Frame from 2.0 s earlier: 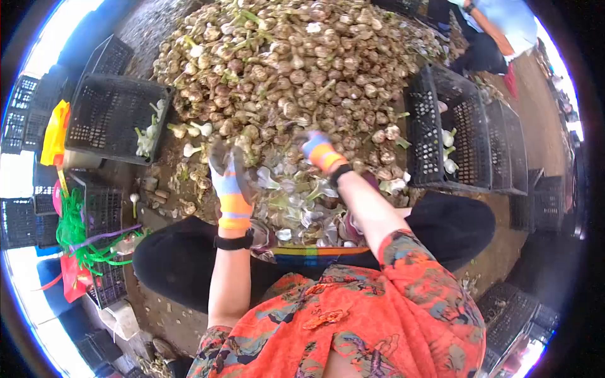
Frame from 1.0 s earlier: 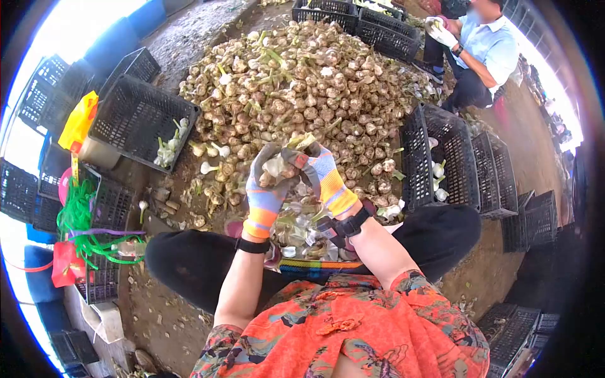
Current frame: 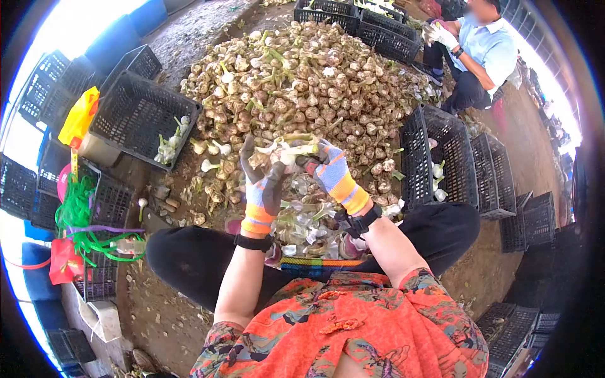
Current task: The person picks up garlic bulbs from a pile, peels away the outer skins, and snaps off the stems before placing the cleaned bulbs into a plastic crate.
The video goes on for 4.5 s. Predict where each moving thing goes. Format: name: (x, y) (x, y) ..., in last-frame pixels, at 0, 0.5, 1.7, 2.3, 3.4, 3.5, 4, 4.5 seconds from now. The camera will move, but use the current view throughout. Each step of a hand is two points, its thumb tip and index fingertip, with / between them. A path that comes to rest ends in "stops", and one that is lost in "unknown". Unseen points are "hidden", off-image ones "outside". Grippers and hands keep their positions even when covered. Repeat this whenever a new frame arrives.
garlic bulb with green stem: (282, 156) (289, 159) (282, 173) (279, 162) (274, 163) (275, 164) (262, 175) (164, 126)
left hand: (284, 169)/(256, 141) (284, 164)/(275, 145) (300, 186)/(276, 145) (277, 164)/(269, 153) (275, 165)/(271, 154) (278, 168)/(276, 156) (249, 160)/(254, 154) (261, 148)/(266, 147)
right hand: (307, 162)/(302, 143) (303, 162)/(300, 151) (312, 176)/(308, 159) (299, 173)/(299, 163) (291, 166)/(290, 161) (292, 168)/(291, 164) (310, 188)/(311, 184) (282, 150)/(282, 137)

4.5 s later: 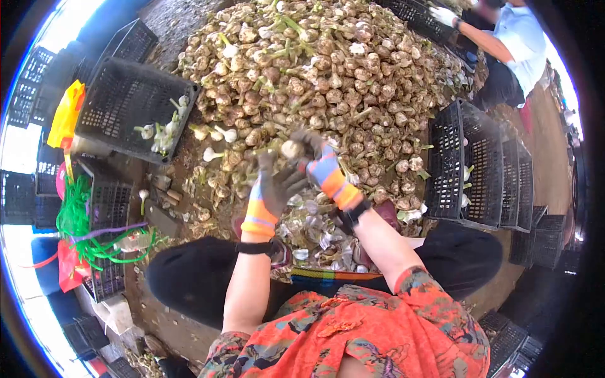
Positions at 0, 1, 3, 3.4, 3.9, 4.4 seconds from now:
garlic bulb with green stem: (147, 131) (148, 159) stops
garlic bulb with thin pale stem: (292, 149) (310, 208) (311, 240) (312, 214) (319, 214) (297, 186)
left hand: (270, 159)/(278, 152) (319, 218)/(301, 184) (317, 257)/(323, 208) (334, 225)/(313, 171) (335, 227)/(320, 177) (284, 193)/(290, 179)
right hand: (298, 158)/(298, 139) (340, 213)/(327, 189) (366, 158)/(364, 155) (334, 214)/(324, 192) (325, 217)/(328, 197) (338, 187)/(342, 175)

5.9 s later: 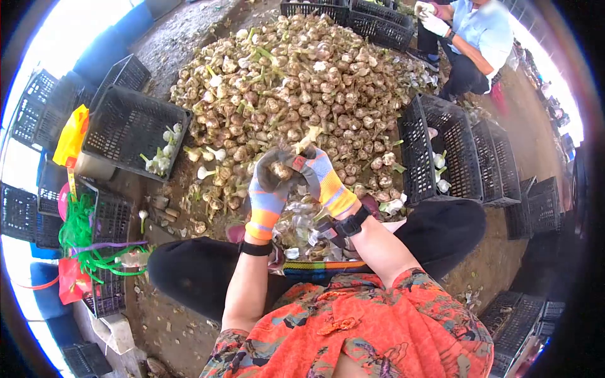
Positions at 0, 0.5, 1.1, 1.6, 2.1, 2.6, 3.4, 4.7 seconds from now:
garlic bulb with long green stem: (282, 169) (288, 173) (281, 178) (276, 188) (283, 190) (280, 174) (243, 163) hidden
left hand: (296, 179)/(277, 153) (288, 186)/(278, 158) (290, 180)/(279, 165) (292, 201)/(278, 166) (295, 193)/(280, 166) (267, 177)/(267, 164) (221, 164)/(232, 153) (280, 167)/(283, 165)
right hand: (291, 158)/(287, 152) (316, 173)/(309, 156) (308, 181)/(299, 171) (313, 180)/(310, 167) (297, 187)/(300, 174) (306, 164)/(308, 157) (307, 198)/(306, 193) (303, 167)/(300, 160)

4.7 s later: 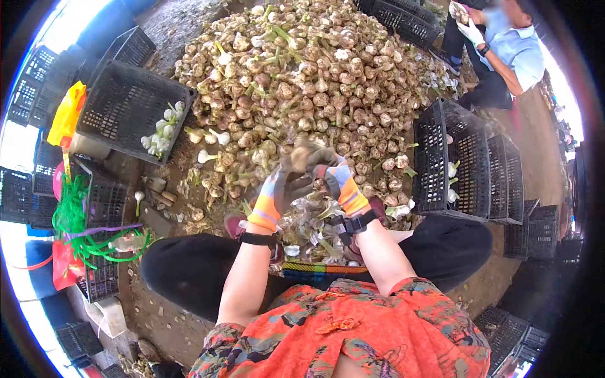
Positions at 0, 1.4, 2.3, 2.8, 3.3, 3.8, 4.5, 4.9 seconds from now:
garlic bulb with yellow-green stem: (302, 157) (299, 201) (286, 212) (290, 195) (284, 209) (321, 186) (324, 177) (179, 112)
left hand: (291, 165)/(293, 162) (285, 175)/(292, 160) (305, 203)/(282, 155) (283, 176)/(270, 158) (257, 182)/(256, 156) (293, 173)/(293, 156) (297, 180)/(296, 166) (200, 149)/(214, 133)
right hand: (316, 167)/(314, 159) (322, 187)/(317, 169) (310, 183)/(305, 166) (306, 190)/(306, 177) (330, 181)/(329, 179) (320, 181)/(320, 161) (312, 179)/(311, 174) (365, 192)/(369, 181)

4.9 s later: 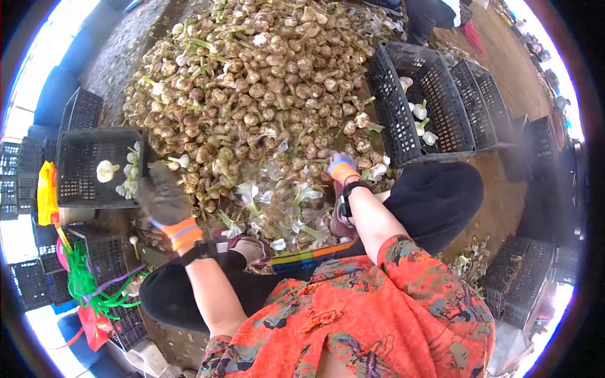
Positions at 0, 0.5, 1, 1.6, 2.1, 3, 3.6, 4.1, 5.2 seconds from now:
garlic bulb with yellow-green stem: (106, 171) (108, 196) stops
garlic bulb with brown blemish: hidden (233, 170) (239, 180) (237, 175) (232, 187) (218, 187) (219, 184) (213, 183) (194, 200)
left hand: (144, 188)/(152, 170) (243, 180)/(223, 157) (256, 185)/(229, 166) (238, 184)/(227, 160) (243, 199)/(227, 168) (225, 190)/(206, 173) (219, 187)/(208, 179) (214, 191)/(203, 182) (173, 212)/(179, 177)
right hand: (331, 164)/(333, 152) (258, 148)/(256, 139) (251, 169)/(245, 157) (268, 172)/(259, 154) (273, 148)/(269, 142) (240, 182)/(238, 170) (237, 184)/(240, 175) (237, 182)/(236, 177) (245, 170)/(242, 167)

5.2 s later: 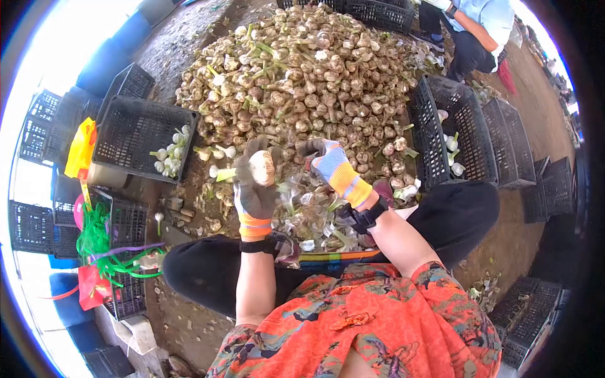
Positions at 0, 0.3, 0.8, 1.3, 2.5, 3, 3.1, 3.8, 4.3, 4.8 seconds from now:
garlic bulb with brown blemish: (261, 168) (274, 163) (264, 170) (260, 171) (247, 177) (262, 177) (263, 177) (337, 156) (461, 118) hidden
garlic bulb with dirty brown skin: hidden hidden hidden hidden hidden hidden hidden hidden (353, 177) (302, 166)
left hand: (240, 173)/(250, 147) (280, 170)/(276, 160) (247, 170)/(262, 159) (242, 168)/(259, 147) (214, 173)/(231, 155) (258, 170)/(248, 161) (250, 170)/(251, 165) (271, 164)/(279, 152) (311, 176)/(298, 153) (310, 175)/(297, 151)
right hand: (303, 159)/(300, 156) (287, 167)/(289, 164) (287, 167)/(286, 165) (287, 168)/(290, 172) (288, 188)/(286, 179) (280, 184)/(281, 174) (281, 183)/(283, 172) (357, 146)/(341, 143) (354, 167)/(351, 166) (311, 154)/(309, 151)

